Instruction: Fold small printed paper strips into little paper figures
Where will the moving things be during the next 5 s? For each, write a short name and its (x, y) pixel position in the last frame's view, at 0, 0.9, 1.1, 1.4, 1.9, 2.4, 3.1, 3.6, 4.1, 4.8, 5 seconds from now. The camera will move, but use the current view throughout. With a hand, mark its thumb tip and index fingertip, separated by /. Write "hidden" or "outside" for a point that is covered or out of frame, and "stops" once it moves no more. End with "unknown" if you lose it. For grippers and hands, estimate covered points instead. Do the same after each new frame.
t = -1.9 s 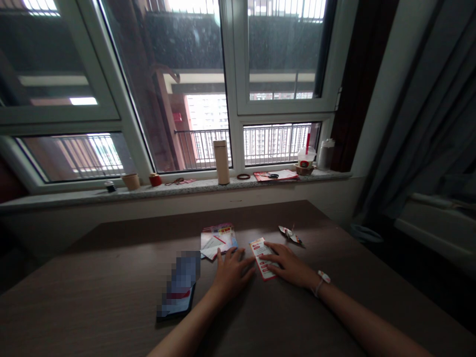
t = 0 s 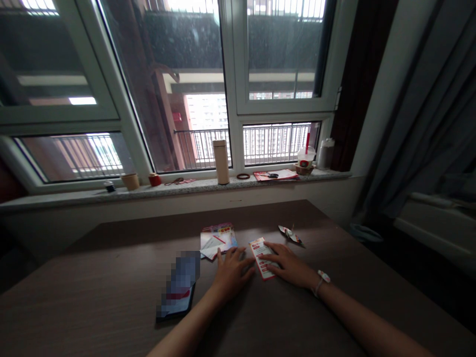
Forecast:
left hand: (252, 270)/(255, 260) (255, 267)/(257, 253) (254, 264)/(256, 254) (255, 262)/(256, 256) (254, 260)/(255, 255) (254, 260)/(255, 254) (254, 261)/(256, 256) (258, 260)/(257, 250) (259, 262)/(257, 249) (266, 278)/(258, 249) unknown

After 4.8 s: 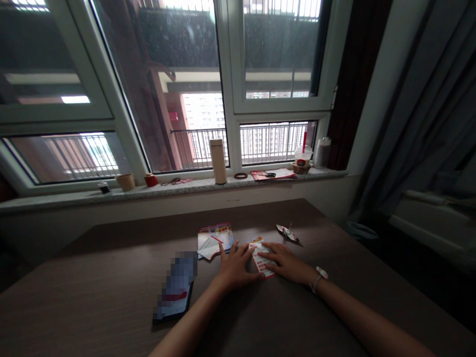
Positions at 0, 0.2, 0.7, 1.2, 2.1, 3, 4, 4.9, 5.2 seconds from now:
right hand: (266, 266)/(258, 254) (266, 267)/(258, 254) (270, 258)/(261, 254) (272, 264)/(267, 260) (273, 266)/(264, 254) (279, 264)/(262, 257) (270, 262)/(260, 257) stops

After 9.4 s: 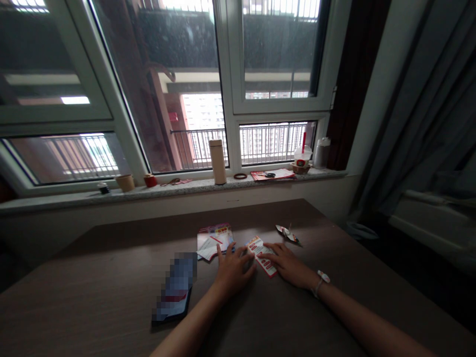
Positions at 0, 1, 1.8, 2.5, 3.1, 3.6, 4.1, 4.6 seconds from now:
right hand: (274, 263)/(258, 257) (273, 263)/(262, 248) (268, 259)/(264, 248) (269, 259)/(262, 248) (268, 259)/(265, 253) (267, 259)/(266, 257) (269, 260)/(264, 251) (268, 260)/(261, 243)

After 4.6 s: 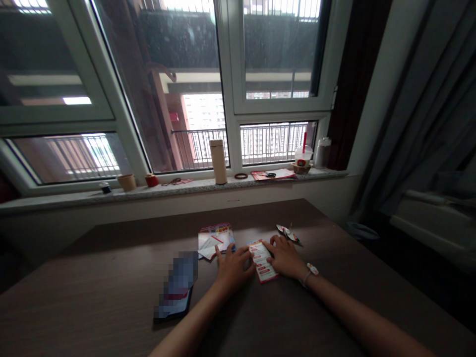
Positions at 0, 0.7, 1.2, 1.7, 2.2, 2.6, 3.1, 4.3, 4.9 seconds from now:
right hand: (268, 259)/(261, 242) (269, 259)/(262, 242) (270, 252)/(264, 248) (268, 256)/(265, 257) (275, 270)/(264, 255) (276, 276)/(266, 255) (275, 265)/(267, 257) (278, 275)/(270, 258) (274, 269)/(268, 265)

